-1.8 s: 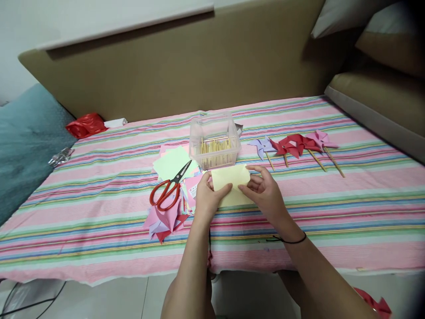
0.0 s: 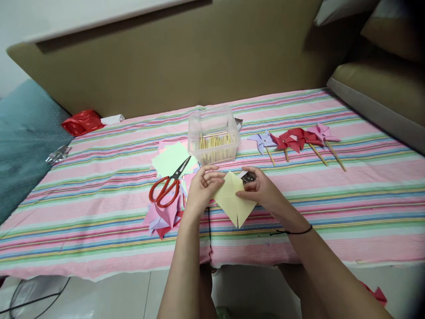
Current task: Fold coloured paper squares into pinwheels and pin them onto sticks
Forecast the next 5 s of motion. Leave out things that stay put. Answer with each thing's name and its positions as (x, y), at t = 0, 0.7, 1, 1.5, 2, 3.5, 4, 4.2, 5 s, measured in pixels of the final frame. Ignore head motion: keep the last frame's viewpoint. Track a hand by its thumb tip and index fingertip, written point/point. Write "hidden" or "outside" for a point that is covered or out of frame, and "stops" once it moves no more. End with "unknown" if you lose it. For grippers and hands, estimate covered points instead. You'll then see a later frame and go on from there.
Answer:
yellow paper pinwheel: (236, 198) (238, 199) (237, 199) (236, 199) (238, 189) (234, 188) (235, 188) (236, 187) (237, 184)
left hand: (226, 178)/(219, 169) (239, 196)/(230, 181) (237, 190)/(228, 183) (235, 186)/(227, 179) (226, 174)/(218, 169) (235, 178)/(214, 165) (235, 178)/(215, 165) (236, 180)/(218, 166) (224, 175)/(209, 167)
right hand: (236, 193)/(242, 170) (238, 191)/(242, 169) (238, 192)/(242, 170) (236, 192)/(241, 170) (241, 182)/(250, 166) (238, 182)/(247, 164) (237, 181)/(248, 164) (238, 181)/(250, 165) (241, 177)/(256, 164)

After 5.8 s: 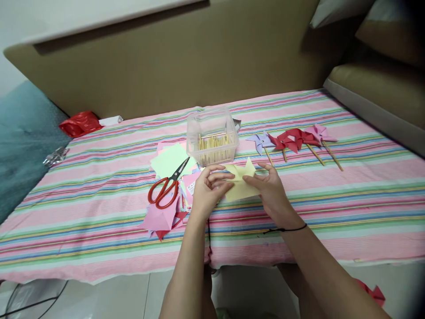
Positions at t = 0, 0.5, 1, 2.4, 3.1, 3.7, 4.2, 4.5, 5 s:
yellow paper pinwheel: (239, 181) (240, 181) (238, 184) (237, 183) (236, 186) (223, 177) (221, 173) (229, 173) (234, 173)
left hand: (234, 182)/(223, 169) (237, 181)/(219, 173) (237, 181)/(217, 174) (236, 177)/(215, 171) (237, 182)/(216, 171) (219, 173)/(202, 170) (220, 172)/(201, 174) (229, 174)/(209, 175) (233, 173)/(212, 175)
right hand: (243, 174)/(258, 163) (242, 177)/(256, 163) (240, 177)/(253, 162) (239, 178)/(251, 162) (238, 181)/(249, 164) (248, 170)/(247, 160) (232, 182)/(231, 181) (234, 179)/(237, 178) (238, 176)/(256, 165)

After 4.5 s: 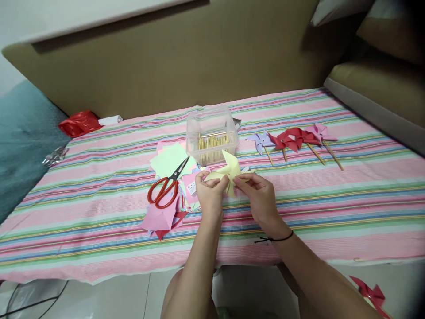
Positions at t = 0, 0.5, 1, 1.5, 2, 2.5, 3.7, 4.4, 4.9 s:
yellow paper pinwheel: (229, 173) (233, 172) (233, 173) (235, 173) (234, 174) (233, 180) (204, 172) (209, 173) (213, 173)
left hand: (229, 174)/(209, 175) (232, 173)/(212, 175) (232, 174)/(211, 175) (234, 174)/(213, 173) (234, 174)/(212, 173) (231, 179)/(210, 176) (205, 172)/(190, 170) (207, 173)/(189, 171) (212, 173)/(192, 172)
right hand: (234, 179)/(236, 178) (238, 176)/(256, 164) (237, 176)/(254, 163) (238, 175)/(254, 163) (238, 176)/(253, 163) (239, 179)/(247, 160) (253, 172)/(254, 175) (249, 175)/(246, 182) (255, 167)/(259, 171)

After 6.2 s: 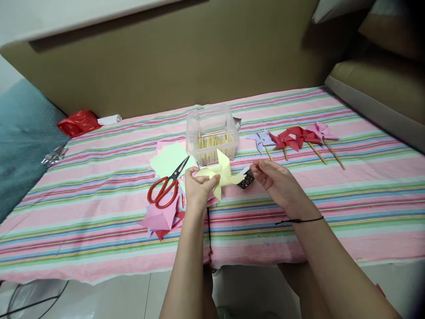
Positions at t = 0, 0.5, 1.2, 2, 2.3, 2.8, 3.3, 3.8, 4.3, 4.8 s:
yellow paper pinwheel: (221, 174) (225, 175) (228, 172) (229, 173) (229, 173) (231, 173) (232, 173) (236, 177) (237, 179) (238, 180)
metal thumbtack: (252, 166) (239, 179) (230, 177) (232, 178) (232, 178) (233, 179) hidden hidden hidden hidden
left hand: (219, 175)/(199, 171) (225, 176)/(203, 171) (230, 176)/(206, 170) (233, 176)/(207, 170) (232, 177)/(207, 170) (232, 177)/(209, 170) (233, 177)/(209, 171) (234, 180)/(211, 172) stops
right hand: (258, 162)/(256, 164) (244, 172)/(244, 172) (232, 177)/(232, 178) (234, 177)/(234, 178) (234, 177)/(234, 178) (235, 177)/(236, 179) (235, 177)/(240, 172) (237, 181)/(248, 157) stops

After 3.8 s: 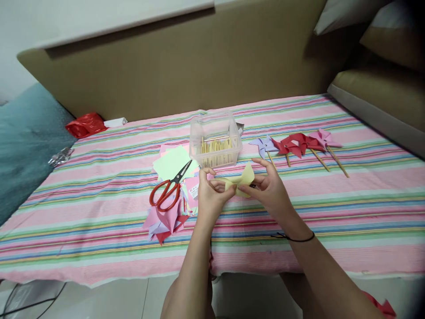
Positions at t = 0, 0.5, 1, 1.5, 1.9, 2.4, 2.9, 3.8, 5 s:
yellow paper pinwheel: (239, 182) (240, 184) (240, 185) (241, 185) (240, 184) (240, 186) (241, 186) (222, 183) (180, 185)
left hand: (237, 185)/(214, 176) (239, 186)/(215, 173) (239, 187)/(216, 176) (240, 188)/(217, 176) (238, 186)/(216, 175) (238, 187)/(217, 173) (243, 188)/(221, 173) (219, 183)/(204, 173) (171, 181)/(172, 173)
right hand: (240, 186)/(251, 162) (240, 186)/(252, 163) (239, 188)/(252, 162) (240, 188)/(251, 163) (241, 186)/(254, 160) (240, 187)/(251, 163) (241, 186)/(251, 163) (231, 186)/(239, 168) unknown

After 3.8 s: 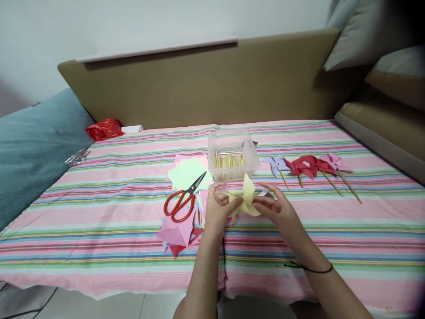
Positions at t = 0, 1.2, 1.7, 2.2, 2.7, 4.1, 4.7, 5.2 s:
yellow paper pinwheel: (244, 198) (205, 196) (221, 195) (247, 195) (249, 204) (245, 209) (245, 209) (249, 182)
wooden stick: hidden hidden (255, 176) (255, 190) (254, 202) (254, 203) (250, 205) (260, 200)
left hand: (244, 198)/(225, 186) (199, 192)/(195, 184) (217, 190)/(207, 180) (242, 192)/(228, 178) (246, 199)/(229, 183) (244, 200)/(219, 175) (247, 200)/(220, 175) (245, 188)/(226, 176)

